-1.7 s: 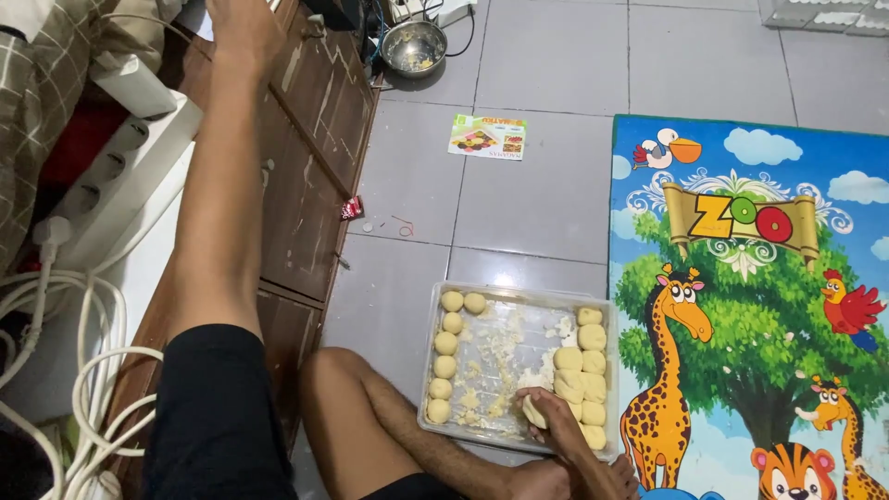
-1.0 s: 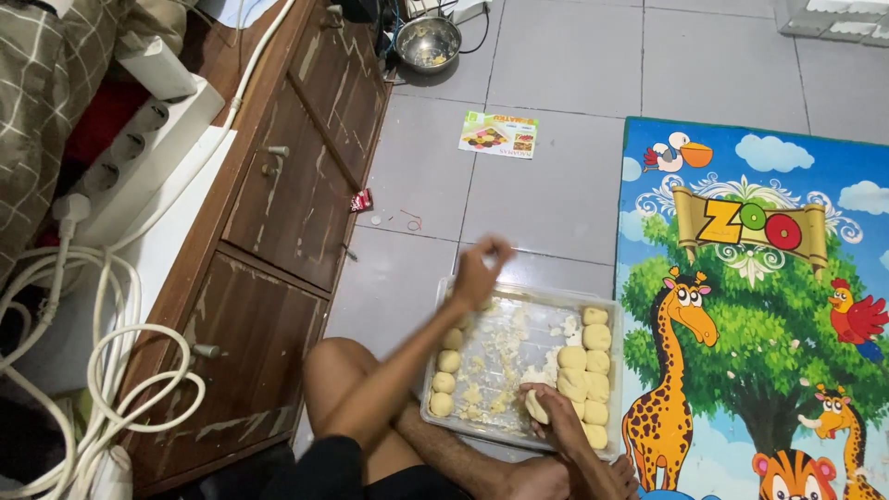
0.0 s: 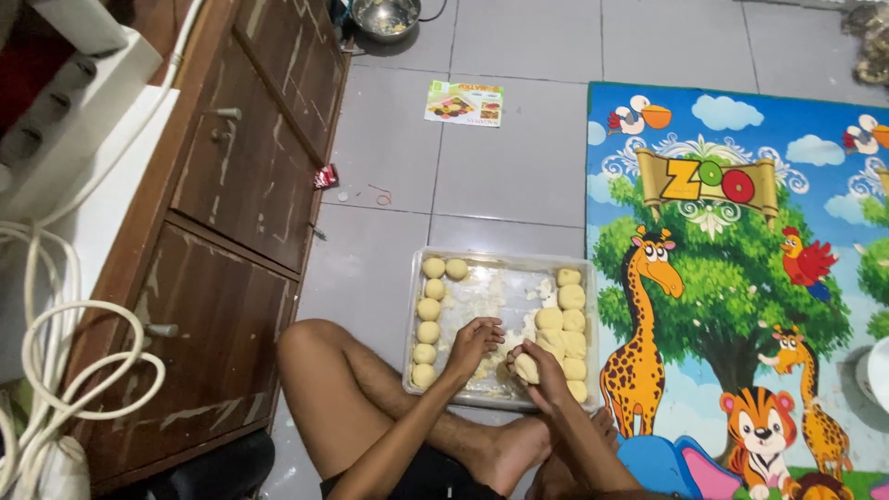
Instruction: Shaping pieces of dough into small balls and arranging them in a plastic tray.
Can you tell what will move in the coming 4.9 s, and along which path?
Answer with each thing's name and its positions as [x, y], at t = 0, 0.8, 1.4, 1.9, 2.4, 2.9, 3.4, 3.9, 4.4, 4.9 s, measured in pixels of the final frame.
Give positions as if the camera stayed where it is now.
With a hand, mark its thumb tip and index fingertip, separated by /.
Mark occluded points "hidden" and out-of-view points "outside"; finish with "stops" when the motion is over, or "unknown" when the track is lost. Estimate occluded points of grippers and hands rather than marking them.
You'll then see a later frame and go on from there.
pale yellow dough ball: [526, 368] [474, 349] [486, 342] [469, 347] [484, 343] [468, 349] [483, 337] [464, 347] [497, 336] [472, 355]
left hand: [488, 327]/[500, 324] [474, 324]/[481, 331] [474, 329]/[484, 319] [465, 317]/[469, 328] [470, 332]/[484, 320] [468, 319]/[472, 332] [466, 328]/[480, 321] [459, 320]/[464, 332] [485, 324]/[498, 321] [473, 322]/[473, 340]
right hand: [528, 341]/[515, 352] [503, 357]/[493, 350] [500, 368]/[499, 364] [502, 363]/[499, 366] [504, 358]/[506, 363] [501, 364]/[501, 359] [503, 362]/[504, 365] [502, 361]/[505, 364] [514, 347]/[509, 342] [517, 346]/[511, 344]

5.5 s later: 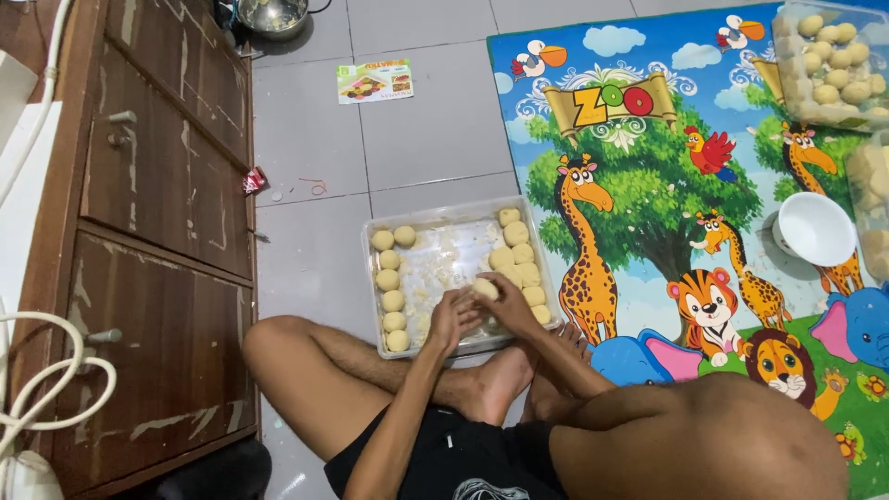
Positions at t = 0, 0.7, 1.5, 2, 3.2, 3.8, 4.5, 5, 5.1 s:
pale yellow dough ball: [485, 287] [509, 298] [498, 293] [502, 293] [507, 304] [471, 299] [439, 307] [452, 298] [455, 305]
left hand: [457, 289]/[471, 287] [452, 294]/[459, 290] [452, 293]/[457, 289] [452, 292]/[456, 288] [469, 292]/[483, 292] [457, 289]/[469, 289] [435, 281]/[440, 295] [445, 281]/[457, 282] [452, 284]/[457, 283]
right hand: [474, 298]/[477, 274] [504, 259]/[510, 289] [498, 264]/[498, 289] [498, 275]/[489, 280] [504, 273]/[504, 292] [481, 298]/[475, 271] stops

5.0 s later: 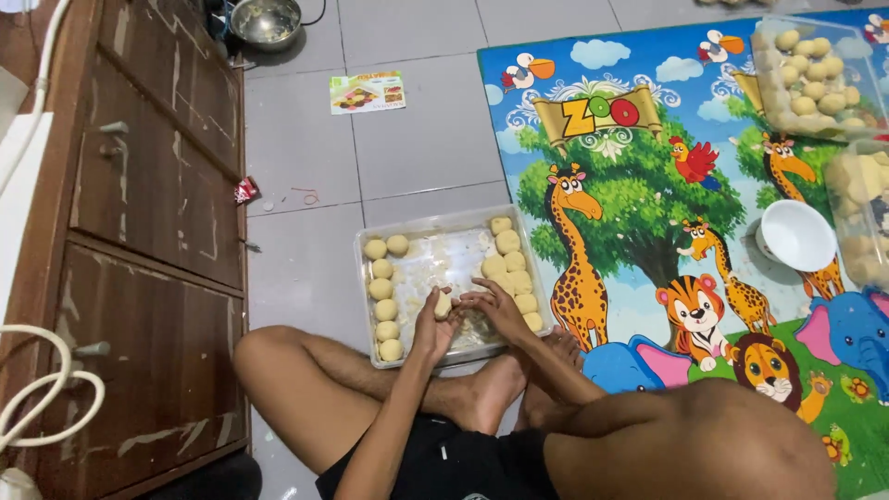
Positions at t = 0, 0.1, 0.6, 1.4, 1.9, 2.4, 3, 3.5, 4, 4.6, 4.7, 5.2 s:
pale yellow dough ball: [443, 304] [446, 311] [431, 315] [434, 320] [483, 312] [477, 295] [501, 302] [490, 298] [487, 318] [496, 300] [497, 304] [471, 297]
left hand: [437, 288]/[449, 288] [444, 290]/[449, 289] [422, 288]/[435, 310] [429, 293]/[436, 313] [433, 292]/[447, 284] [444, 296]/[452, 289] [448, 299]/[457, 294] [449, 299]/[457, 294] [453, 300]/[461, 297] [457, 302]/[466, 297] [456, 301]/[466, 297] [449, 295]/[465, 296]
right hand: [474, 299]/[473, 276] [474, 300]/[472, 277] [473, 303]/[467, 286] [469, 301]/[458, 301] [477, 283]/[476, 304] [487, 284]/[481, 282] [503, 272]/[498, 301] [490, 282]/[480, 285] [486, 285]/[493, 315] [499, 274]/[488, 289] [495, 277]/[491, 294] [482, 285]/[467, 285]

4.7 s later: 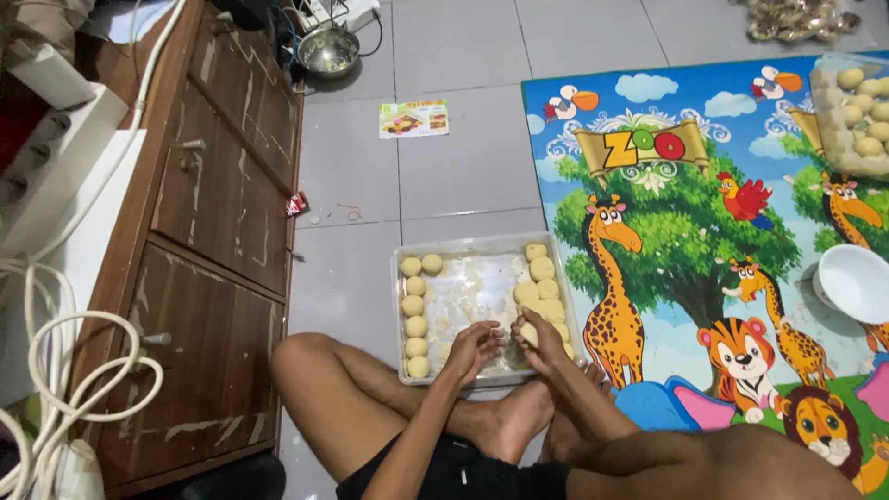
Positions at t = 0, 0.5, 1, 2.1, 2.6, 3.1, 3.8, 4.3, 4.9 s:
pale yellow dough ball: [528, 333] [503, 324] [465, 345] [463, 345] [463, 333] [463, 346] [525, 344] [526, 329] [533, 336]
left hand: [487, 327]/[497, 323] [481, 321]/[496, 322] [463, 316]/[464, 333] [460, 315]/[460, 335] [458, 313]/[473, 314] [457, 315]/[462, 335] [470, 321]/[484, 316] stops
right hand: [528, 305]/[522, 323] [514, 313]/[499, 311] [500, 328]/[500, 328] [496, 330]/[498, 331] [494, 329]/[497, 336] [497, 330]/[496, 333] [519, 313]/[530, 342] [529, 308]/[513, 316] [528, 306]/[526, 330]

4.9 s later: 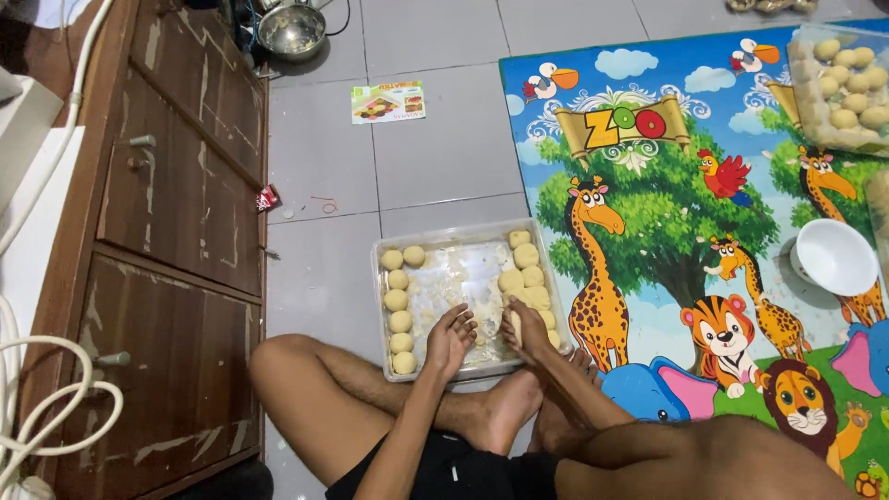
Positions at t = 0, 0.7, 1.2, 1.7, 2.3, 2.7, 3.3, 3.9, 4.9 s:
left hand: [455, 311]/[465, 306] [452, 307]/[461, 311] [468, 313]/[471, 314] [467, 313]/[470, 314] [455, 311]/[455, 317] [462, 310]/[464, 314] [466, 311]/[471, 311] [469, 312]/[470, 314] [474, 312]/[477, 315]
right hand: [509, 296]/[508, 320] [504, 306]/[505, 324] [508, 302]/[495, 297] [505, 302]/[508, 323] [515, 299]/[503, 300] [511, 295]/[514, 319] [515, 295]/[505, 302] [510, 297]/[512, 315] [510, 298]/[513, 316]

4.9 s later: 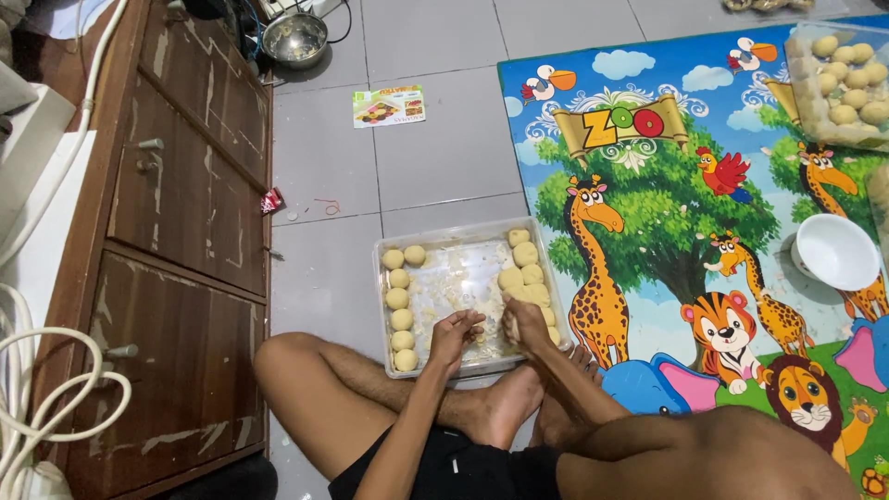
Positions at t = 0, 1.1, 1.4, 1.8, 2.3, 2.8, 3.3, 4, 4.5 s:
pale yellow dough ball: [510, 324] [454, 335] [449, 338] [456, 324] [440, 332] [444, 320] [435, 334] [440, 329] [459, 313]
left hand: [471, 312]/[474, 314] [448, 300]/[461, 312] [443, 307]/[440, 331] [443, 310]/[455, 303] [436, 307]/[439, 324] [435, 304]/[451, 301] [429, 305]/[432, 328] [432, 302]/[438, 313] [442, 306]/[455, 298]
right hand: [507, 297]/[509, 315] [465, 325]/[454, 321] [470, 332]/[469, 330] [476, 325]/[476, 323] [479, 325]/[480, 325] [474, 326]/[471, 324] [480, 320]/[481, 327] stops

